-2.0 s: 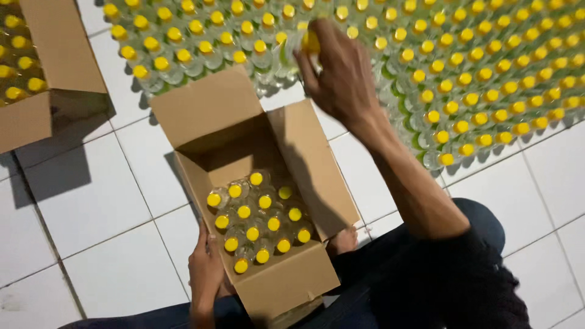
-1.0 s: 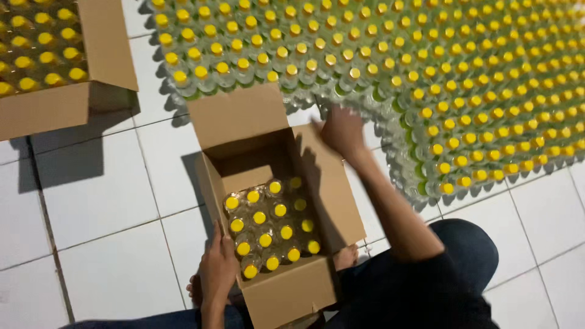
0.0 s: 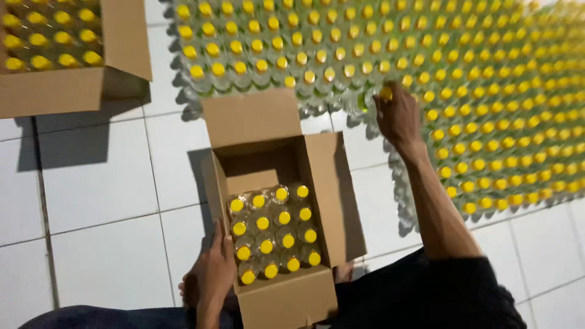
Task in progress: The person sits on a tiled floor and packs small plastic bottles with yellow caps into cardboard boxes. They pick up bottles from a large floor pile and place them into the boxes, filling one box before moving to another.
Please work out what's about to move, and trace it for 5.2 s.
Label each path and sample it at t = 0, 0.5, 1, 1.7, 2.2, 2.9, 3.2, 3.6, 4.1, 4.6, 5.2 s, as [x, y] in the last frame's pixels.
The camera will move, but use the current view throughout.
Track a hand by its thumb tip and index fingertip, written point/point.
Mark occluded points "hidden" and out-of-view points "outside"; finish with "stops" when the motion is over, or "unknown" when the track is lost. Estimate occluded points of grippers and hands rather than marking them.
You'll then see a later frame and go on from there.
open cardboard box of bottles: [268, 210] [267, 224] [266, 218] [266, 210] [269, 210] [265, 218] [259, 217] [263, 216] [262, 211] [260, 214] [258, 225]
yellow-capped plastic bottle: [377, 96] [241, 176] [231, 187] [224, 187] stops
yellow-capped plastic bottle: hidden hidden hidden [384, 90] [385, 96] [252, 178] [249, 181] [244, 183] stops
yellow-capped plastic bottle: hidden hidden hidden hidden hidden hidden hidden hidden [403, 102] [400, 99] [260, 182]
left hand: [228, 237]/[216, 218] [223, 242]/[214, 223] [224, 243]/[216, 225] [224, 235]/[213, 219] [229, 232]/[220, 216] [224, 238]/[212, 219] [222, 236]/[212, 219] [223, 236]/[215, 217] [222, 231]/[213, 215] [220, 235]/[210, 218] [214, 243]/[205, 225]
right hand: [375, 97]/[384, 87] [247, 174]/[246, 164] [225, 193]/[230, 182] [376, 88]/[389, 87] [380, 90]/[389, 88] [246, 179]/[255, 172] [252, 186]/[251, 174] [356, 106]/[358, 99] [396, 101]/[404, 100] [390, 95]/[400, 96] [259, 179]/[264, 174]

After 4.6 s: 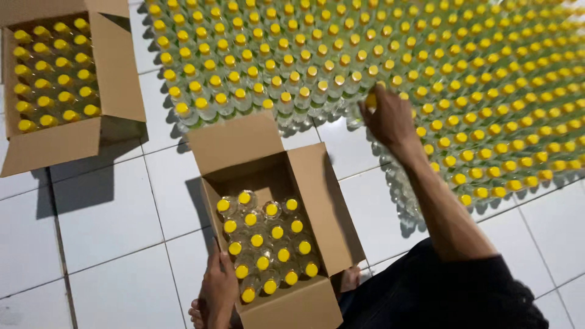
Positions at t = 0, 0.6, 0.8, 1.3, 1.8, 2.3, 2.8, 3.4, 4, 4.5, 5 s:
open cardboard box of bottles: [261, 228] [258, 239] [259, 239] [258, 230] [254, 236] [260, 230] [258, 240] [259, 233] [259, 227] [259, 231] [257, 239]
yellow-capped plastic bottle: [368, 103] [255, 200] [258, 197] stops
yellow-capped plastic bottle: hidden hidden hidden hidden [377, 91] [370, 99] [269, 188] [279, 190] stops
yellow-capped plastic bottle: hidden hidden hidden hidden hidden hidden hidden hidden [447, 210] [436, 210] [216, 190]
left hand: [224, 253]/[214, 238] [218, 262]/[209, 245] [217, 261]/[210, 245] [220, 258]/[214, 245] [218, 259]/[210, 247] [220, 257]/[211, 243] [217, 261]/[207, 245] [220, 258]/[213, 245] [223, 255]/[213, 243] [219, 255]/[227, 256] [216, 260]/[208, 245]
right hand: [360, 101]/[370, 101] [256, 196]/[259, 190] [259, 197]/[263, 190] [329, 120]/[328, 116] [370, 93]/[377, 89] [365, 99]/[376, 95] [272, 198]/[272, 179] [302, 174]/[306, 164] [437, 209]/[445, 208] [441, 210]/[448, 209] [224, 190]/[223, 179]

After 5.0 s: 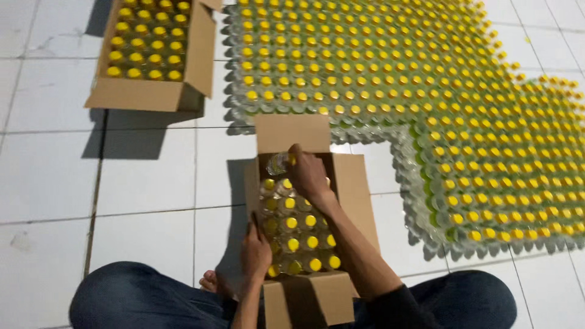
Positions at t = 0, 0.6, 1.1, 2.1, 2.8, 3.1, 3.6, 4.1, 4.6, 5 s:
yellow-capped plastic bottle: [282, 163] [267, 168] stops
yellow-capped plastic bottle: hidden hidden hidden [437, 180] [284, 167] stops
yellow-capped plastic bottle: hidden hidden hidden hidden hidden hidden hidden [446, 203] [356, 155] [298, 169]
left hand: [259, 226]/[252, 212] [260, 225]/[252, 210] [253, 223]/[253, 233] [262, 222]/[264, 231] [259, 223]/[250, 211] [261, 224]/[250, 211] [262, 221]/[256, 216] [265, 223]/[254, 211] [262, 222]/[252, 211] [252, 221]/[247, 212]
right hand: [290, 164]/[293, 154] [279, 174]/[268, 158] [438, 173]/[448, 176] [440, 178]/[449, 177] [279, 168]/[278, 150] [306, 171]/[299, 149] [443, 196]/[459, 199] [440, 200]/[449, 200] [363, 155]/[368, 150] [295, 171]/[297, 161]

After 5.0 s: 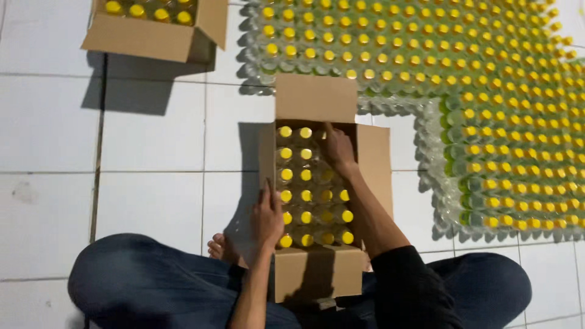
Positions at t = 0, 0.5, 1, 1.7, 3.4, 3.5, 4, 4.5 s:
open cardboard box of bottles: [316, 187] [325, 183] [338, 183] [338, 183] hidden hidden hidden hidden
yellow-capped plastic bottle: hidden hidden [470, 171] [462, 141] hidden hidden hidden hidden
left hand: [274, 188]/[267, 178] [277, 188]/[270, 178] [279, 193]/[268, 178] [283, 188]/[274, 177] outside outside outside outside
right hand: [319, 139]/[322, 128] [397, 129]/[398, 124] [467, 175]/[481, 169] [478, 144]/[491, 138] [42, 231]/[38, 220] outside outside outside

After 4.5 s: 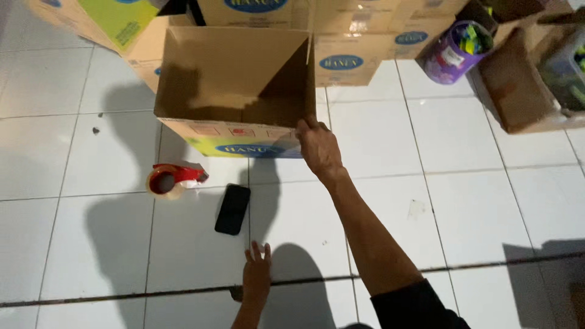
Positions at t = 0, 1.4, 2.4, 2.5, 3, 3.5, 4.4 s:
empty Hanun cardboard box: [238, 94] outside stops
left hand: [258, 270]/[265, 244] outside outside outside outside outside outside
right hand: [304, 135]/[303, 135] outside outside outside outside outside outside

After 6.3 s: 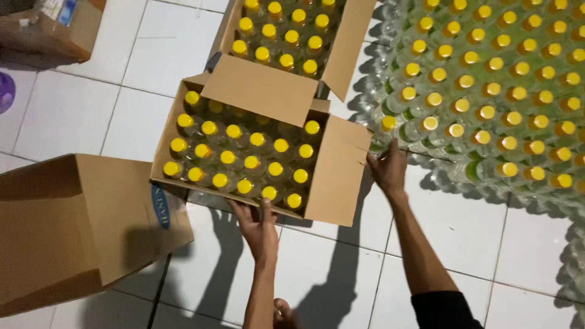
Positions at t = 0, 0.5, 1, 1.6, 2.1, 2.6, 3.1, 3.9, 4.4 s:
open cardboard box of bottles: [245, 151] [254, 182] stops
empty Hanun cardboard box: [82, 228] [82, 228] [33, 232] hidden outside outside outside [428, 318] [428, 318]
yellow-capped plastic bottle: [385, 131] [389, 116] stops
left hand: [268, 193]/[228, 195] [122, 285]/[84, 268] [83, 281]/[96, 267] unknown
right hand: [368, 151]/[383, 146] [372, 130]/[382, 131] [358, 223]/[356, 213] unknown

